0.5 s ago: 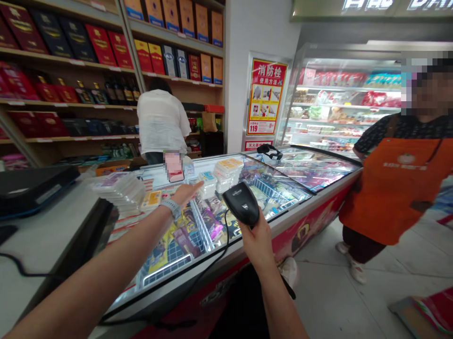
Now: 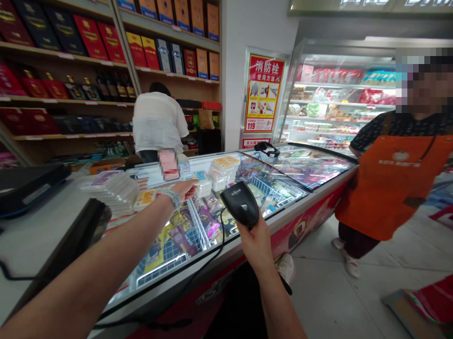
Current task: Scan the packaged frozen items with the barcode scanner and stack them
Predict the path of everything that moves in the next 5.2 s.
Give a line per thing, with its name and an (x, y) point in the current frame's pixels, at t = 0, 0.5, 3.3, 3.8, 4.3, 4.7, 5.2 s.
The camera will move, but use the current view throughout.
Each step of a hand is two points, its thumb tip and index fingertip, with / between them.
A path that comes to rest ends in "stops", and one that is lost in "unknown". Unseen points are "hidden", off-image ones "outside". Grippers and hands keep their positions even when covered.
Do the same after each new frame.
black barcode scanner: (241, 204) (227, 207) (217, 209) (254, 200) (273, 202) (271, 201) (251, 202)
clear box with blue label: (200, 177) hidden (145, 196) (152, 199) (145, 196) stops
clear box with blue label: hidden (201, 179) (201, 179) (201, 179) (201, 179) (199, 181) (176, 196)
right hand: (238, 218)/(242, 207) (229, 222)/(230, 210) (218, 221)/(221, 211) (244, 210)/(249, 201) (261, 211)/(259, 205) (259, 210)/(258, 205) (240, 214)/(245, 204)

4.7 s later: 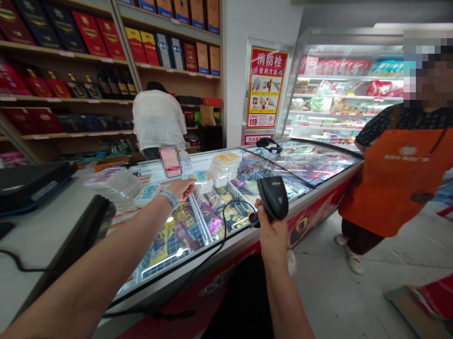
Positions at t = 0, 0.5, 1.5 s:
black barcode scanner: (273, 197) (252, 198) (195, 210)
clear box with blue label: (201, 177) (178, 192) (162, 192)
left hand: (196, 179)/(195, 182) (166, 195)/(165, 199) (145, 198)/(146, 197)
right hand: (260, 206)/(260, 200) (241, 210)/(246, 200) (202, 222)/(200, 215)

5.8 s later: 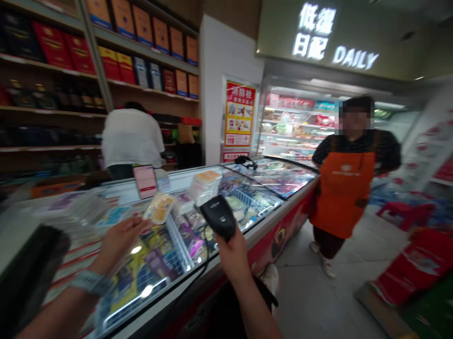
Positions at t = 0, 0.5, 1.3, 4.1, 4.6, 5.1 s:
black barcode scanner: (219, 218) (199, 224) (186, 232) (259, 216) (250, 215) (225, 217)
clear box with yellow label: (160, 208) (143, 212) (144, 214) (111, 215) stops
clear box with purple label: hidden (181, 201) (181, 201) (181, 201) (171, 206) (158, 212)
left hand: (150, 220)/(144, 230) (133, 226)/(129, 229) (132, 228)/(128, 229) (183, 201)/(182, 203) unknown
right hand: (215, 233)/(219, 217) (202, 239)/(202, 224) (194, 245)/(191, 235) (246, 224)/(248, 217) (238, 227)/(239, 219) (217, 231)/(222, 220)

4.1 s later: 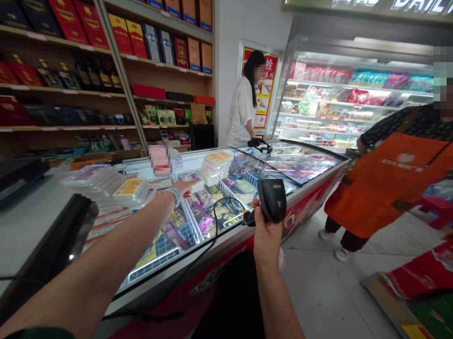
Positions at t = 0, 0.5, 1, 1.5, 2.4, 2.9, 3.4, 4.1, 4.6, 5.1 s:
black barcode scanner: (272, 200) (262, 199) (234, 198) (198, 206) (191, 208) (192, 208) (192, 209) (197, 208) (209, 202) (252, 196)
clear box with purple label: (193, 179) (183, 183) (170, 188) (155, 186) (147, 184) (146, 183) (137, 185) (126, 187) (127, 184) (129, 183)
right hand: (257, 207)/(259, 200) (248, 209)/(249, 201) (226, 211)/(232, 200) (203, 220)/(203, 208) (200, 221)/(198, 211) (199, 220)/(198, 213) (200, 220)/(198, 212) (203, 220)/(202, 211) (210, 216)/(213, 205) (240, 206)/(243, 198)

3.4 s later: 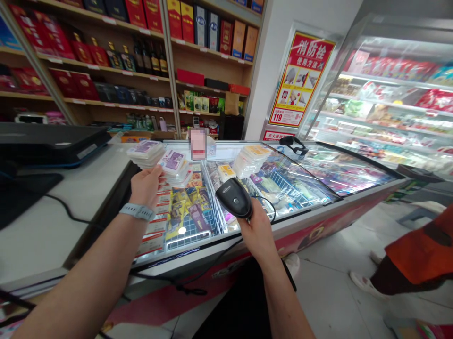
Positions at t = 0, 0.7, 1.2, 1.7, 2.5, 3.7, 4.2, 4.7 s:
black barcode scanner: (234, 199) (239, 199) (253, 196) (303, 200) (301, 202) (232, 201) stops
clear box with purple label: (185, 165) (174, 165) (177, 163) (180, 162) (180, 162) hidden hidden hidden
clear box with yellow label: (226, 171) (226, 171) (226, 171) (223, 174) (217, 177) (195, 167) (195, 168) (169, 154)
right hand: (241, 212)/(240, 204) (244, 212)/(244, 203) (253, 211)/(256, 200) (290, 208)/(289, 200) (287, 210)/(288, 202) (240, 215)/(238, 204) stops

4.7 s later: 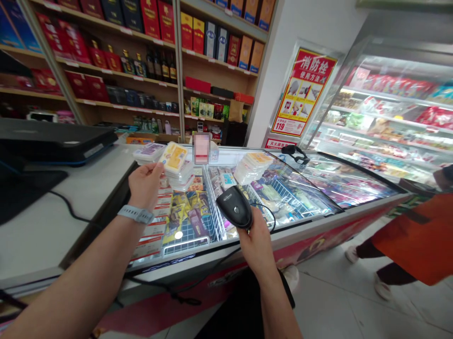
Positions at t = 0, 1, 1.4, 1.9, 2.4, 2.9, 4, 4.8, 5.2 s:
black barcode scanner: (235, 207) (252, 207) (254, 208) (277, 210) (317, 220) (315, 220) (233, 206) (233, 207) (255, 206)
clear box with blue label: (228, 179) (228, 179) (228, 179) (228, 179) (230, 179) (222, 182) (206, 176) (207, 177) (175, 156)
left hand: (165, 165)/(165, 167) (141, 157)/(148, 170) (147, 157)/(152, 168) (216, 184)/(209, 186) (242, 184)/(225, 176) (227, 189)/(215, 182) (201, 189)/(198, 172) (201, 190)/(197, 172) (179, 167)/(165, 155)
right hand: (241, 222)/(241, 210) (252, 223)/(255, 210) (254, 223)/(256, 209) (269, 221)/(274, 209) (299, 224)/(298, 214) (297, 224)/(295, 214) (238, 223)/(236, 213) (237, 223)/(236, 215) (255, 222)/(258, 207)

